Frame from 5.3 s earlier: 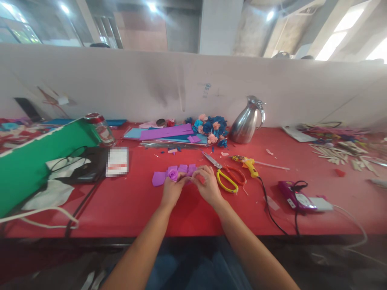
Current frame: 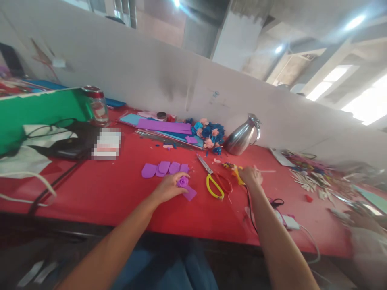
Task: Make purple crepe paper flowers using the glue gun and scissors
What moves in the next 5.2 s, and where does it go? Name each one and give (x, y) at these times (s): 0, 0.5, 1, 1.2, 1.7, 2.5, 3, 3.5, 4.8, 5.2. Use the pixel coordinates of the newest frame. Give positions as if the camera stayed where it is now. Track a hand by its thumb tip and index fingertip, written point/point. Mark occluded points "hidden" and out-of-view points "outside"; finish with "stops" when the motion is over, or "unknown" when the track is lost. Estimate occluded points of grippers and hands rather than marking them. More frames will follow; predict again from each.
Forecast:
purple crepe paper flower on a stem: (183, 183) (183, 178) (176, 159) (171, 157) (178, 159) (183, 162) (183, 162) (183, 164) (186, 165) (187, 165)
purple crepe paper petal: (190, 194) (188, 192) (197, 159) (192, 162) (187, 163) (186, 165) hidden hidden hidden hidden
left hand: (185, 190)/(189, 179) (188, 188)/(186, 178) (179, 168)/(179, 174) (178, 168)/(178, 173) (180, 170)/(179, 176) (181, 171)/(180, 169) (179, 169)/(179, 168) (179, 170)/(180, 169) stops

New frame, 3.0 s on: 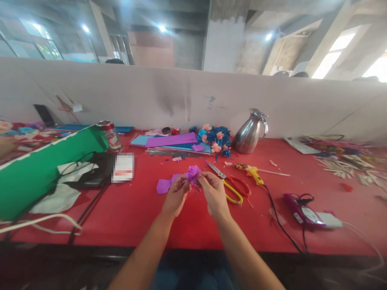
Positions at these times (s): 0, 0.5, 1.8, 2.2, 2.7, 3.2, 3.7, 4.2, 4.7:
purple crepe paper flower on a stem: (192, 173) (193, 175) (196, 176) (197, 175) stops
right hand: (198, 175)/(196, 178) (195, 183)/(192, 180) (197, 183)/(198, 182) (195, 182)/(196, 183) (200, 186)/(198, 185) (195, 185)/(194, 185) (196, 185)/(194, 185) (195, 189)/(193, 186) (194, 190)/(191, 188)

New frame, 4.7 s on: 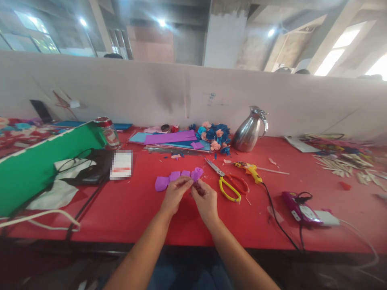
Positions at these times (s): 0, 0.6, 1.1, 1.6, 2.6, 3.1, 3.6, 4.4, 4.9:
purple crepe paper flower on a stem: (198, 173) (197, 177) (196, 178) (193, 177) (196, 181) (198, 179) (191, 173) (192, 173) (196, 175)
right hand: (192, 187)/(189, 185) (196, 188)/(192, 184) (199, 191)/(196, 183) (195, 187)/(194, 182) (201, 190)/(199, 187) (209, 184)/(205, 189) (204, 180)/(202, 188) (193, 179)/(192, 177) (196, 179)/(194, 177)

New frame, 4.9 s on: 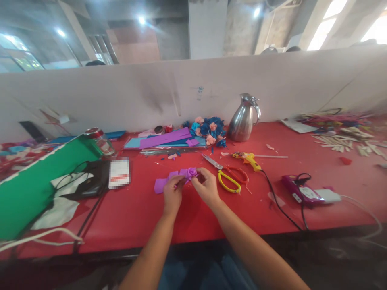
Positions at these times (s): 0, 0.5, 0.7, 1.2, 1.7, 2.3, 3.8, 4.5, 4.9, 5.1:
left hand: (186, 179)/(187, 177) (188, 179)/(189, 178) (189, 179)/(189, 181) (189, 179)/(189, 179) (189, 180)/(189, 180) (189, 180)/(190, 181) (194, 184)/(196, 182) (191, 183)/(191, 177) stops
right hand: (192, 177)/(190, 176) (194, 175)/(193, 176) (194, 175)/(194, 175) (193, 174)/(194, 173) (194, 174)/(194, 176) (196, 176)/(195, 175) (196, 169)/(199, 177) (198, 168)/(198, 170) (194, 175)/(194, 177) (194, 176)/(193, 178)

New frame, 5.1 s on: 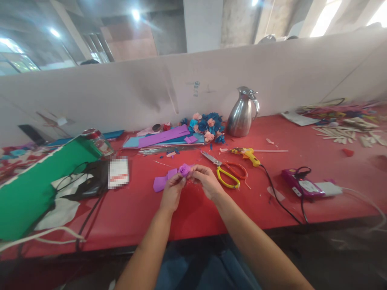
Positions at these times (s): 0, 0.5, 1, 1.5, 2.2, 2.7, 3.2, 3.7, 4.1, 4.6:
purple crepe paper flower on a stem: (184, 170) (189, 175) (192, 178) (190, 177) (190, 176) (187, 170) (189, 168) stops
right hand: (191, 173)/(191, 175) (192, 171)/(190, 172) (192, 169)/(194, 175) (192, 170)/(191, 173) (193, 166)/(196, 175) (192, 171)/(193, 174) (194, 170)/(195, 167) (190, 172)/(193, 171) (191, 172)/(192, 171) (191, 176)/(188, 176)

